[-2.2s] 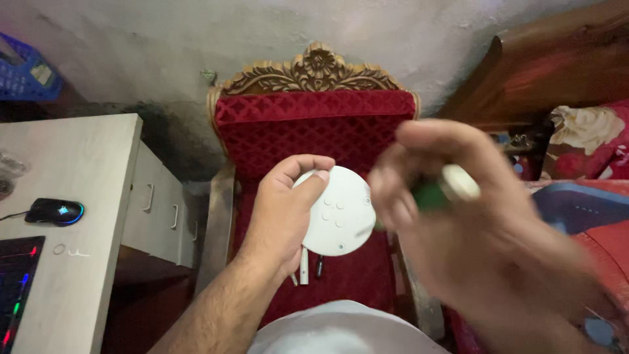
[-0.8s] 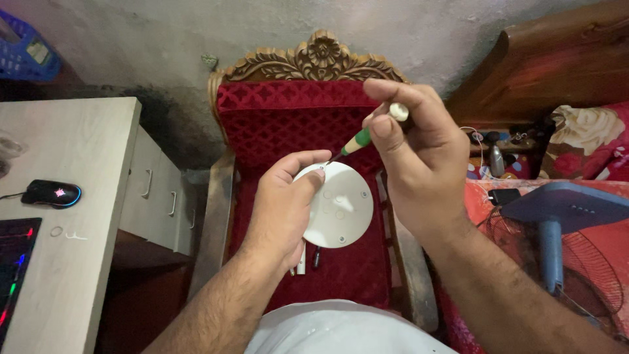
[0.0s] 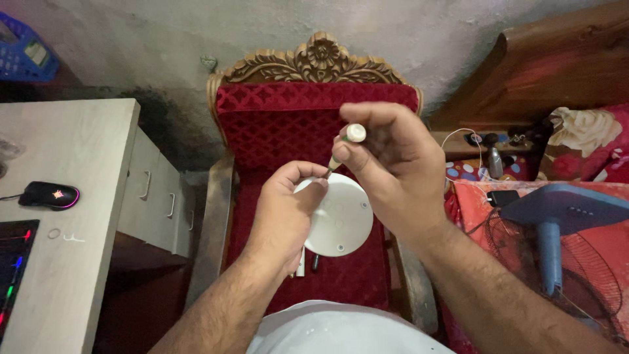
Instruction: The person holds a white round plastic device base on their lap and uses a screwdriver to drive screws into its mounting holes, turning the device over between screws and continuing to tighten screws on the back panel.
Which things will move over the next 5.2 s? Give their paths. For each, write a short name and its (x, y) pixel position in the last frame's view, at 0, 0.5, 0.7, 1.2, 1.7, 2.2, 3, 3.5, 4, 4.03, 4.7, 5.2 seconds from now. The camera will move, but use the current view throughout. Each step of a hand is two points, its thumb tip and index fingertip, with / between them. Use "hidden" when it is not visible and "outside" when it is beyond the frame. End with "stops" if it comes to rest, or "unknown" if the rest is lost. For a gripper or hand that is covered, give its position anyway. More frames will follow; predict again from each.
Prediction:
white round plastic device base: (332, 214) (338, 214) (340, 222) (341, 249) (344, 224) (338, 220) (348, 223) (345, 225) stops
green and cream screwdriver: (342, 151) (350, 150) (351, 154) (354, 183) (362, 156) (354, 156) (364, 154) (354, 159) (358, 157) (357, 157) (356, 161) (359, 162)
left hand: (326, 179)/(331, 175) (334, 178)/(338, 173) (340, 186)/(344, 184) (345, 210)/(348, 207) (345, 189)/(348, 188) (337, 187)/(339, 183) (349, 188)/(350, 187) (344, 189)/(346, 187) stops
right hand: (341, 147)/(346, 110) (355, 139)/(351, 103) (349, 144)/(351, 109) (356, 175)/(354, 139) (351, 153)/(357, 115) (348, 153)/(351, 108) (355, 149)/(359, 115) (349, 159)/(345, 122) (354, 153)/(349, 116) (356, 152)/(349, 115) (350, 158)/(350, 121) (343, 166)/(349, 126)

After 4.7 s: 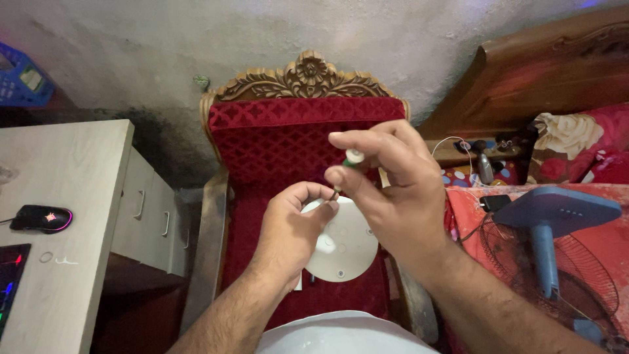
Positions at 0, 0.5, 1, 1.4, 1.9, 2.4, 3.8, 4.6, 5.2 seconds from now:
white round plastic device base: (338, 239) (338, 239) (339, 238) (339, 240) (339, 241) (339, 243) (362, 243) (368, 235) (325, 223)
green and cream screwdriver: (345, 172) (348, 173) (348, 167) (344, 172) (345, 173) (346, 172) (378, 172) (387, 157) (337, 150)
left hand: (336, 203)/(340, 202) (335, 203)/(339, 201) (337, 200)/(341, 201) (338, 204)/(342, 204) (339, 203)/(343, 203) (340, 204)/(343, 205) (360, 208)/(362, 206) (366, 200)/(368, 197) (333, 186)/(335, 187)
right hand: (339, 169)/(337, 134) (333, 177)/(336, 139) (341, 165)/(343, 131) (337, 173)/(331, 134) (335, 172)/(332, 134) (339, 169)/(335, 130) (365, 178)/(370, 138) (375, 161)/(384, 123) (329, 151)/(335, 112)

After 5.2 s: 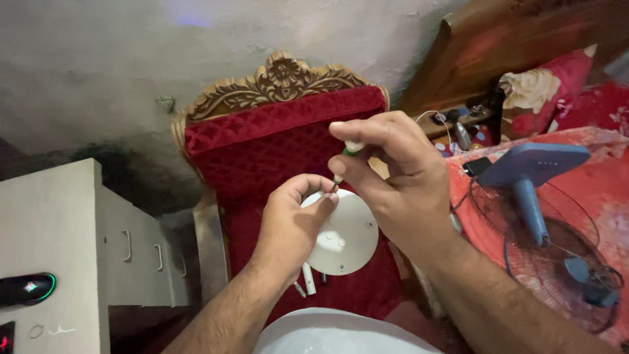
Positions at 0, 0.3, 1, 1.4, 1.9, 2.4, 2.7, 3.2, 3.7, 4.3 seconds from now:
white round plastic device base: (338, 232) (338, 236) (371, 233) (370, 230) (367, 230) (368, 232) (366, 227) (364, 225) (368, 227) (368, 229)
green and cream screwdriver: (345, 162) (348, 163) (386, 163) (384, 155) (381, 161) (382, 160) stops
left hand: (338, 194)/(339, 193) (340, 199)/(342, 199) (370, 195)/(373, 196) (367, 194)/(369, 194) (364, 192)/(366, 193) (366, 193)/(367, 193) (362, 190)/(363, 189) (359, 188)/(361, 186) (362, 188)/(364, 187) (364, 190)/(366, 191)
right hand: (335, 164)/(336, 124) (352, 161)/(353, 119) (382, 163)/(380, 135) (391, 147)/(387, 113) (383, 158)/(373, 129) (389, 153)/(383, 114) (378, 158)/(386, 121) (371, 154)/(372, 117) (369, 157)/(368, 125) (381, 147)/(373, 119)

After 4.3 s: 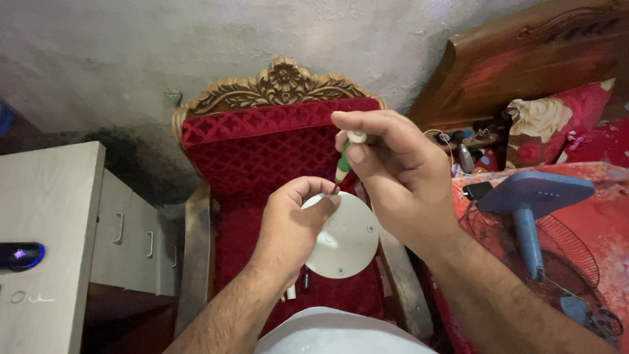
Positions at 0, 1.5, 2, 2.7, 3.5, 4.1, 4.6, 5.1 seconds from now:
white round plastic device base: (339, 234) (339, 238) (336, 238) (336, 237) (334, 233) (334, 234) (321, 236) (316, 238)
green and cream screwdriver: (346, 159) (351, 158) (339, 163) (343, 165) (345, 157) (405, 147) (355, 188) (358, 195)
left hand: (339, 195)/(342, 196) (341, 196)/(343, 196) (338, 197)/(342, 198) (339, 197)/(342, 198) (336, 195)/(339, 195) (330, 193)/(337, 193) (313, 190)/(328, 196) (307, 192)/(320, 198)
right hand: (348, 151)/(339, 122) (354, 147)/(348, 111) (341, 156)/(331, 129) (336, 165)/(333, 130) (349, 157)/(343, 118) (398, 124)/(396, 99) (328, 197)/(320, 184) (316, 197)/(314, 189)

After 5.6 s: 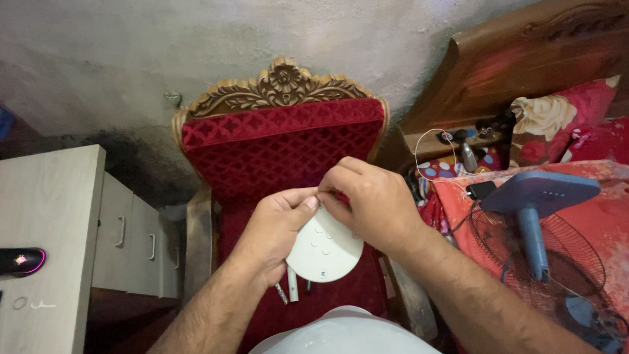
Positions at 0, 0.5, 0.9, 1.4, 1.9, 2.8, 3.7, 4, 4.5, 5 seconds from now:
white round plastic device base: (323, 241) (321, 221) (346, 212) hidden hidden (335, 225) (298, 222) (268, 224) (184, 249) (111, 279)
green and cream screwdriver: (365, 207) (368, 214) (389, 211) hidden hidden hidden (349, 234) (319, 232) (237, 240) (182, 265)
small silver screw: hidden hidden hidden (369, 168) (387, 151) hidden hidden hidden hidden hidden
left hand: (314, 197)/(332, 194) (303, 176)/(315, 174) (295, 168)/(305, 182) (314, 139)/(390, 119) (272, 117)/(392, 89) (353, 194)/(347, 177) (266, 190)/(274, 195) (216, 205)/(223, 187) (64, 283)/(78, 288) outside/(67, 352)
right hand: (324, 198)/(332, 191) (338, 211)/(330, 206) (365, 205)/(356, 200) (356, 193)/(348, 177) (355, 176)/(340, 153) (353, 205)/(349, 211) (315, 211)/(310, 212) (283, 214)/(279, 217) (198, 232)/(198, 236) (128, 259)/(136, 265)

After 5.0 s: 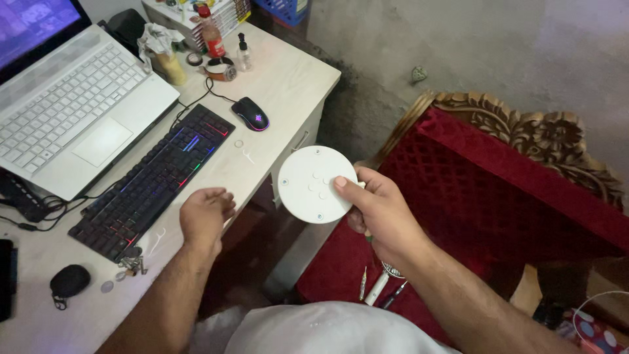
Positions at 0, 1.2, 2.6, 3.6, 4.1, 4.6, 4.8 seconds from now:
white round plastic device base: (317, 184) (339, 187) (375, 202) (500, 264) (497, 273) (538, 275) (551, 271)
green and cream screwdriver: (366, 217) (384, 234) (416, 245) (529, 332) (529, 338) (575, 337) (585, 344)
left hand: (228, 195)/(227, 190) (214, 196)/(213, 192) (206, 198)/(197, 194) (469, 230)/(489, 243) (490, 263)/(495, 260) (531, 262)/(533, 256) (560, 272)/(559, 242)
right hand: (339, 181)/(336, 188) (361, 186)/(354, 188) (397, 204)/(388, 206) (525, 280)/(510, 277) (523, 287)/(504, 281) (586, 288)/(565, 279) (591, 298)/(575, 296)

